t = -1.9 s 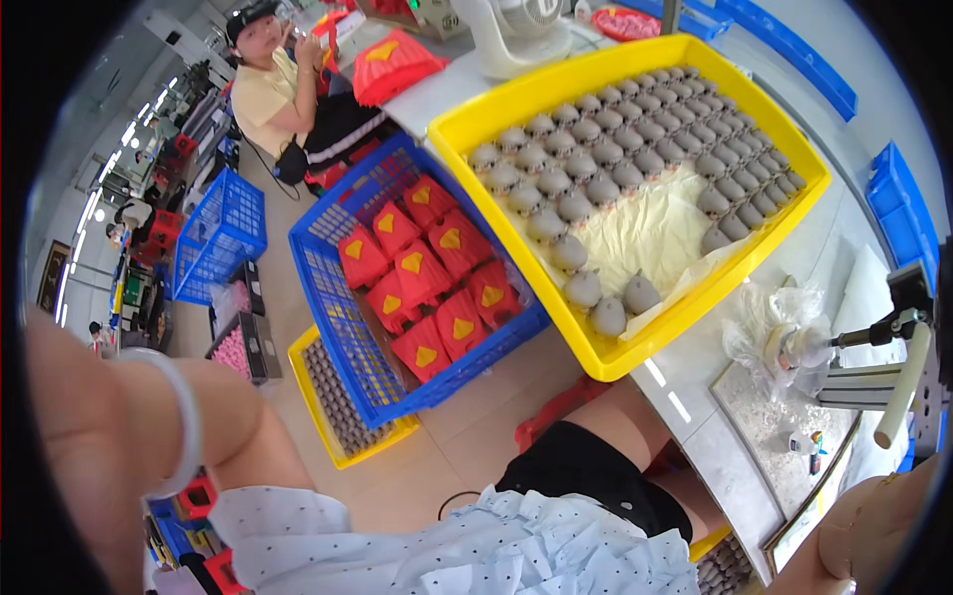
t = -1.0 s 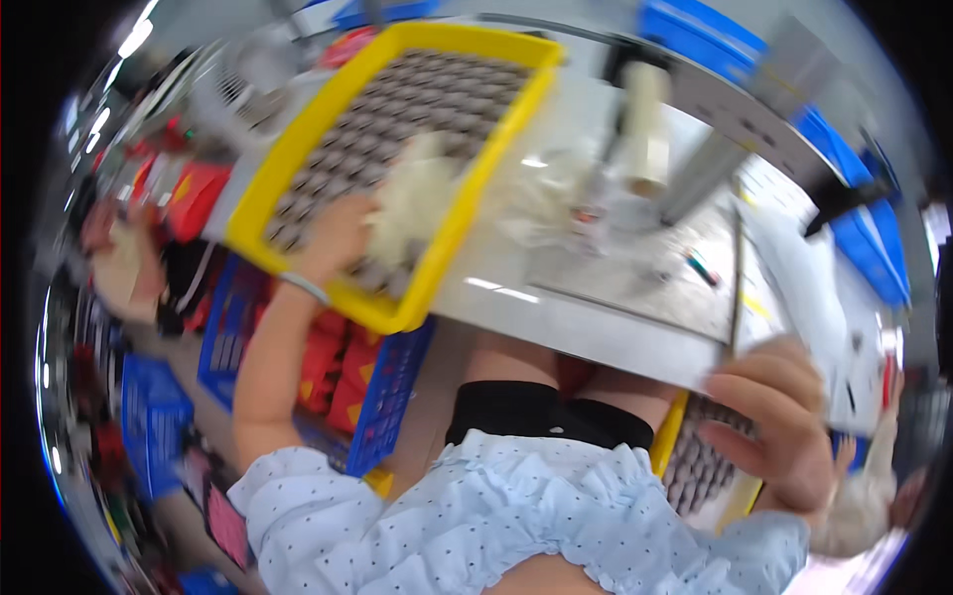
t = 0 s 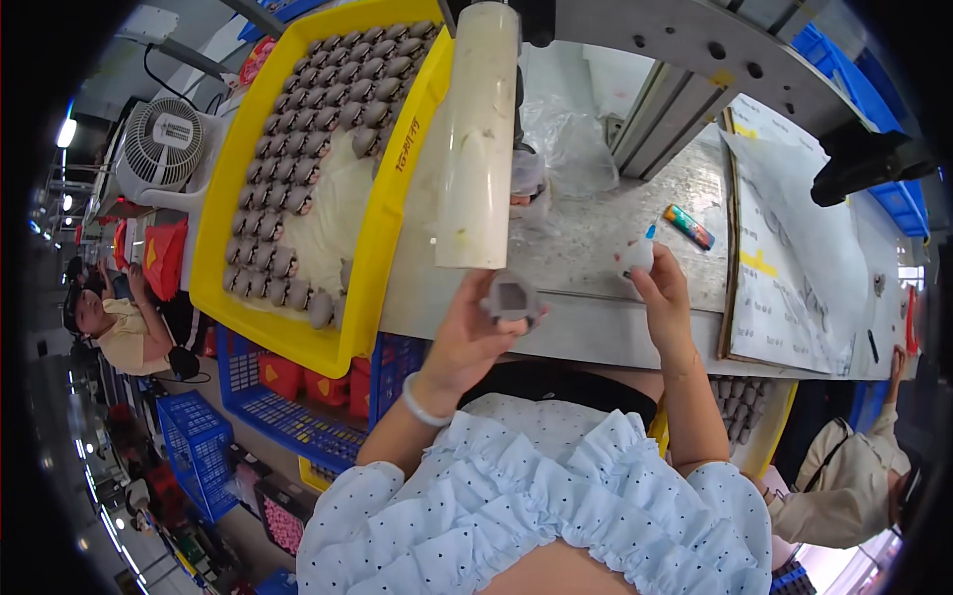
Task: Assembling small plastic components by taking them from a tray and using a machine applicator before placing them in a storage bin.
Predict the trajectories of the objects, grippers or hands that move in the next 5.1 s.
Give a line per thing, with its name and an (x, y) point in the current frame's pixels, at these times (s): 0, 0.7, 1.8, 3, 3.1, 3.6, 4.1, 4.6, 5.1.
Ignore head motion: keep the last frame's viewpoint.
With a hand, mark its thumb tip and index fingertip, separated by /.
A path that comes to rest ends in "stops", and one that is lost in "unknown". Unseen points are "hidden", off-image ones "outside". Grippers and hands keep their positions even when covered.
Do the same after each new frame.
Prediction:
white glue bottle with blue nozzle: (639, 256) (623, 292) (628, 296) (649, 238) stops
gray plastic figurine: (511, 302) (554, 292) (564, 300) (562, 287) (556, 285) (558, 285) (559, 304) (551, 292) (554, 293)
left hand: (511, 340)/(491, 254) (574, 332)/(552, 250) (579, 340)/(559, 261) (579, 321)/(557, 268) (575, 313)/(551, 271) (578, 309)/(542, 267) (578, 337)/(550, 270) (568, 324)/(545, 258) (570, 321)/(547, 257)
right hand: (627, 272)/(634, 246) (633, 302)/(626, 273) (648, 303)/(636, 278) (633, 252)/(650, 225) (650, 260)/(671, 229) (802, 291)/(815, 293) (676, 286)/(676, 271) (651, 292)/(651, 250) (638, 301)/(644, 262)

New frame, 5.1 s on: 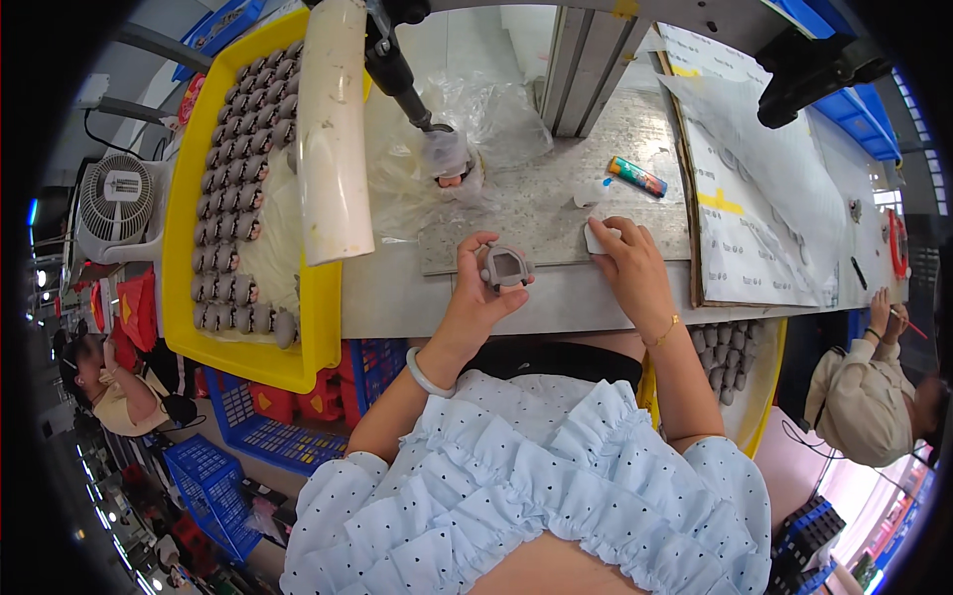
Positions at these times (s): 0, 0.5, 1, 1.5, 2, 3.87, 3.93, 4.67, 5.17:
gray plastic figurine: (450, 170) (450, 170) (450, 170) (450, 170) (454, 161) (571, 288) (570, 298) (570, 317) (581, 319)
gray plastic figurine: (505, 268) (521, 269) (517, 274) (453, 247) (402, 213) (445, 162) (449, 168) stops
small white plastic cover: (596, 238) (587, 241) (524, 277) (447, 245) (397, 211) (449, 159) (451, 165) (449, 162) hidden
left hand: (526, 293)/(493, 232) (539, 295)/(512, 231) (526, 300)/(514, 235) (446, 223)/(449, 203) (423, 226)/(395, 180) (461, 181)/(444, 153) (461, 181)/(447, 155) outside (268, 211)/(269, 170)
right hand: (599, 261)/(597, 220) (585, 263)/(588, 224) (527, 295)/(522, 255) (216, 46)/outside (455, 182)/(460, 142) (593, 267)/(558, 265) (592, 274)/(557, 271) (591, 294)/(555, 291) (607, 305)/(561, 279)

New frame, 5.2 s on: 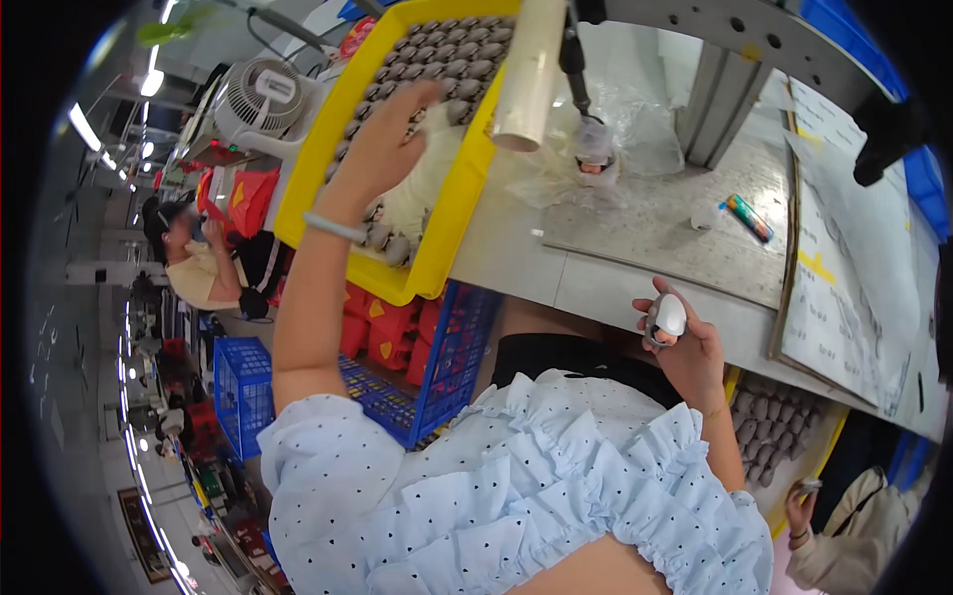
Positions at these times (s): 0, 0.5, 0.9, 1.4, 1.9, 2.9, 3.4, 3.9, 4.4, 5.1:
white glue bottle with blue nozzle: (704, 216) (704, 216) (704, 216) (704, 216) (679, 285) (677, 282) (691, 275) (697, 216) stops
gray plastic figurine: (664, 320) (752, 434) hidden hidden hidden hidden hidden hidden hidden hidden
gray plastic figurine: hidden hidden (348, 210) (588, 271) (608, 262) (615, 271) (618, 275) (610, 260) (605, 255) (607, 252)
left hand: (420, 138)/(432, 106) (366, 222)/(352, 213) (354, 207)/(351, 207) (556, 269)/(579, 222) (623, 294)/(603, 221) unknown
right hand: (690, 311)/(656, 281) (750, 445)/(757, 421) (773, 461)/(787, 463) (719, 259)/(752, 230) (662, 298)/(673, 270) (696, 299)/(687, 271) (715, 295)/(706, 263) (686, 234)/(702, 209) (862, 286)/(867, 287) (742, 262)/(747, 246)

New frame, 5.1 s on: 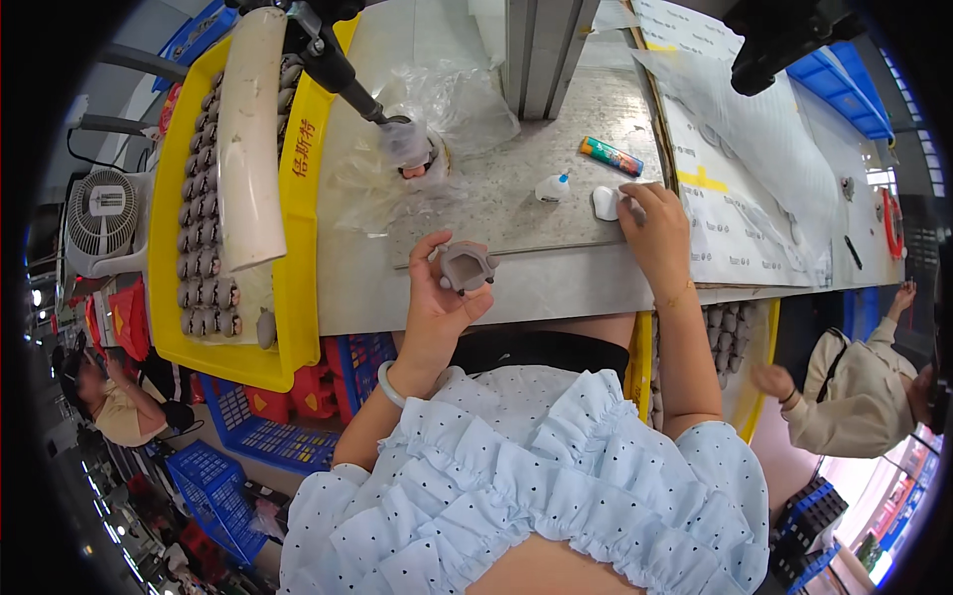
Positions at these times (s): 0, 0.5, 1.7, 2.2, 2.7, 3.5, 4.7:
gray plastic figurine: (414, 161) (414, 161) (413, 156) (472, 179) (508, 247) (649, 348) hidden
gray plastic figurine: (465, 266) (491, 280) (368, 217) (409, 155) stops
small white plastic cover: hidden hidden (416, 157) (478, 175) (514, 245) (647, 342) hidden
small white plastic cover: (606, 202) (519, 279) (381, 209) (381, 193) (382, 156) hidden hidden
left hand: (493, 294)/(446, 230) (514, 310)/(482, 240) (395, 229)/(361, 184) (425, 161)/(397, 132) (172, 29)/outside (256, 159)/(250, 145) (434, 318)/(398, 233)
right hand: (625, 209)/(625, 190) (533, 300)/(521, 256) (420, 171)/(424, 125) (457, 192)/(489, 148) (501, 273)/(517, 222) (657, 354)/(640, 315) (537, 216)/(538, 179)

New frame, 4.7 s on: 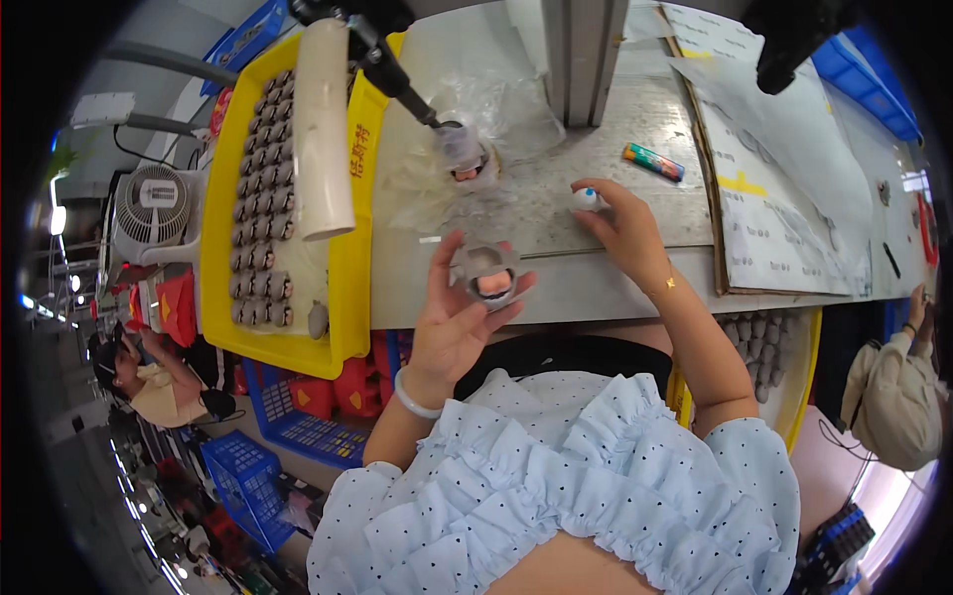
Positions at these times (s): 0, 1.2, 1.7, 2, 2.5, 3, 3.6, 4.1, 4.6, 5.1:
white glue bottle with blue nozzle: (588, 199) (581, 277) (589, 259) (610, 246) (603, 197) stops
gray plastic figurine: (487, 275) (519, 280) (522, 282) (513, 271) (496, 264) (506, 267) (521, 261) (530, 276) (448, 291) (416, 223)
small white plastic cover: hidden hidden hidden hidden hidden (713, 156) (644, 200) (538, 275) (448, 284) (423, 218)
left hand: (482, 309)/(449, 230) (550, 319)/(520, 238) (554, 318)/(524, 241) (542, 307)/(515, 236) (521, 292)/(481, 237) (532, 295)/(494, 237) (549, 290)/(516, 227) (543, 309)/(533, 238) (446, 267)/(459, 246) (443, 232)/(411, 192)
right hand: (582, 219)/(582, 183) (614, 282)/(589, 262) (626, 265)/(601, 242) (628, 250)/(615, 224) (706, 181)/(704, 151) (714, 166)/(717, 161) (646, 218)/(653, 187) (554, 302)/(537, 268) (251, 143)/(182, 121) (472, 172)/(473, 142)

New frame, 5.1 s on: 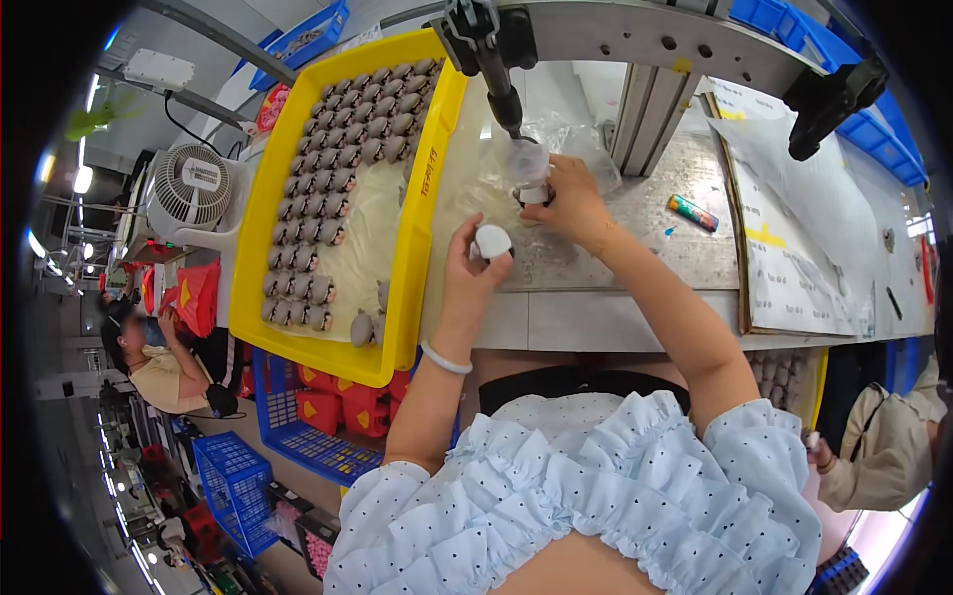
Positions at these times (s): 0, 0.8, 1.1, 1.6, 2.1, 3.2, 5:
white glue bottle with blue nozzle: (655, 241) (655, 241) (655, 241) (655, 241) (655, 241) (655, 241) (652, 292)
gray plastic figurine: (532, 193) (579, 193) (605, 274) (606, 282) (655, 346) hidden hidden
gray plastic figurine: (491, 244) (514, 184) (535, 191) stops
gray plastic figurine: hidden hidden hidden hidden hidden (510, 306) (588, 311)
small white plastic cover: (533, 193) (586, 190) (610, 270) (610, 278) (654, 339) hidden hidden
small white plastic cover: (493, 241) (522, 203) (532, 190) (532, 189) hidden hidden hidden
left hand: (510, 257)/(480, 216) (526, 198)/(497, 166) (540, 206)/(522, 177) outside (297, 224)/(282, 208) (474, 306)/(486, 254) (608, 343)/(591, 268)
right hand: (536, 206)/(541, 178) (563, 193)/(593, 168) (590, 282)/(605, 237) (592, 295)/(604, 244) (670, 345)/(634, 313) (677, 273)/(691, 248) (674, 303)/(662, 278)

